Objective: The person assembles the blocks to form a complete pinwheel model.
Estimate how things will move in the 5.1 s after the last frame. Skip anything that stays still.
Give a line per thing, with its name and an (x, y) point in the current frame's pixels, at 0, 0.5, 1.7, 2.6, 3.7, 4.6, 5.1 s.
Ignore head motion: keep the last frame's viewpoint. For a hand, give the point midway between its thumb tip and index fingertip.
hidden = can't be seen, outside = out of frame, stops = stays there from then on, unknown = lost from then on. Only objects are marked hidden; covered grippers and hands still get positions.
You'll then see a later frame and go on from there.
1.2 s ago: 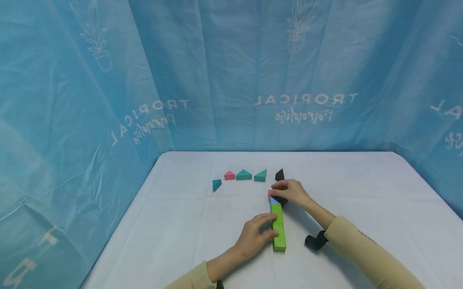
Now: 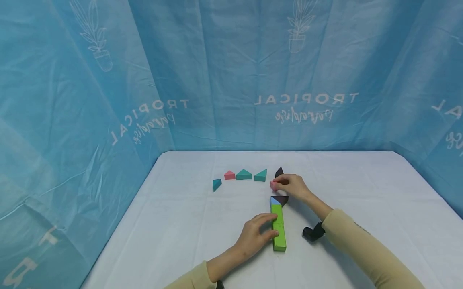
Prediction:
right hand: (268, 183) (271, 182) (269, 186) (274, 178) (274, 170) (275, 170) (278, 168)

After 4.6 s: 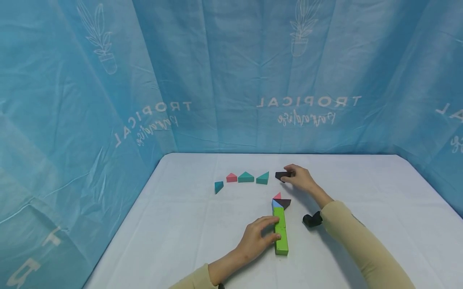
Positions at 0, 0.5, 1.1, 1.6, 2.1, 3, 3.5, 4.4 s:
dark brown triangular block: (281, 176) (282, 175) (277, 186) (277, 188) (276, 190) stops
right hand: (278, 173) (280, 170) (271, 180) (271, 179) (269, 182) (267, 179) (275, 200) (275, 225)

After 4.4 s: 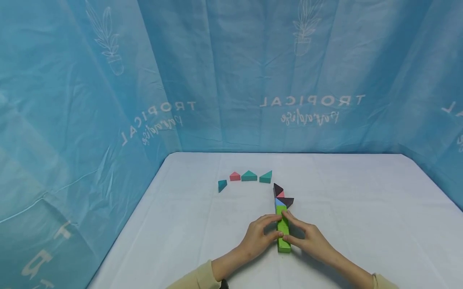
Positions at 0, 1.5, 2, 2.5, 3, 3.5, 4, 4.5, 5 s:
small dark teal triangular block: (222, 185) (222, 184) (222, 184) (232, 183) (265, 189) (270, 192) stops
left hand: (277, 224) (216, 182) (216, 182) (226, 181) (259, 186) (264, 189) (266, 191) (251, 170) (245, 170)

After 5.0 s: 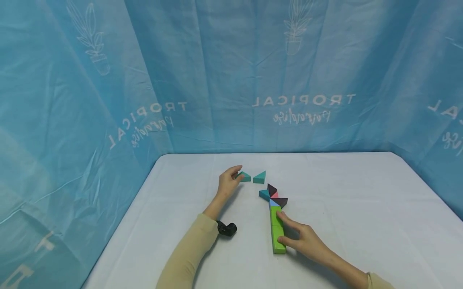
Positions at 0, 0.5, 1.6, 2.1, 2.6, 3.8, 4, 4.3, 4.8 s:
large turquoise triangular block: (245, 177) (244, 177) (251, 182) (252, 194) (255, 196) (262, 198) stops
left hand: (238, 170) (241, 173) (247, 179) (250, 190) (252, 193) (254, 186) (241, 173) (220, 168) (222, 176)

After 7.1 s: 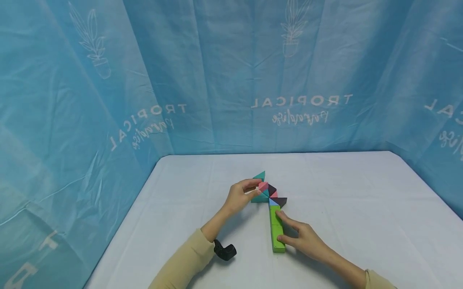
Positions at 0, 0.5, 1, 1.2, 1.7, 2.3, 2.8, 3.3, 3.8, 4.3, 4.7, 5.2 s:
small pink triangular block: (263, 187) (262, 200) (261, 207) (261, 206) (261, 206) (263, 205) (263, 205) stops
left hand: (255, 186) (256, 199) (255, 205) (255, 205) (255, 204) (258, 203) (258, 203) (260, 200) (255, 172) (260, 172) (253, 172) (245, 170)

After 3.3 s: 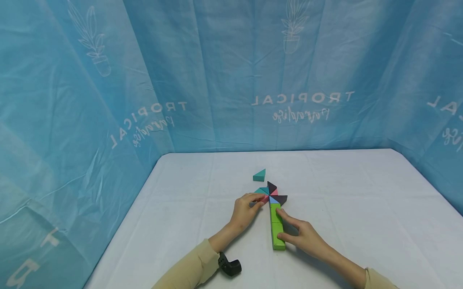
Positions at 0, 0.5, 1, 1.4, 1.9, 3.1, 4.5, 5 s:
large turquoise triangular block: (260, 176) (260, 176) (261, 174) (256, 175) (252, 173) (244, 171) (265, 200) (264, 210)
left hand: (260, 198) (255, 171) (260, 170) (253, 170) (245, 168) (239, 170) (261, 202) (260, 210)

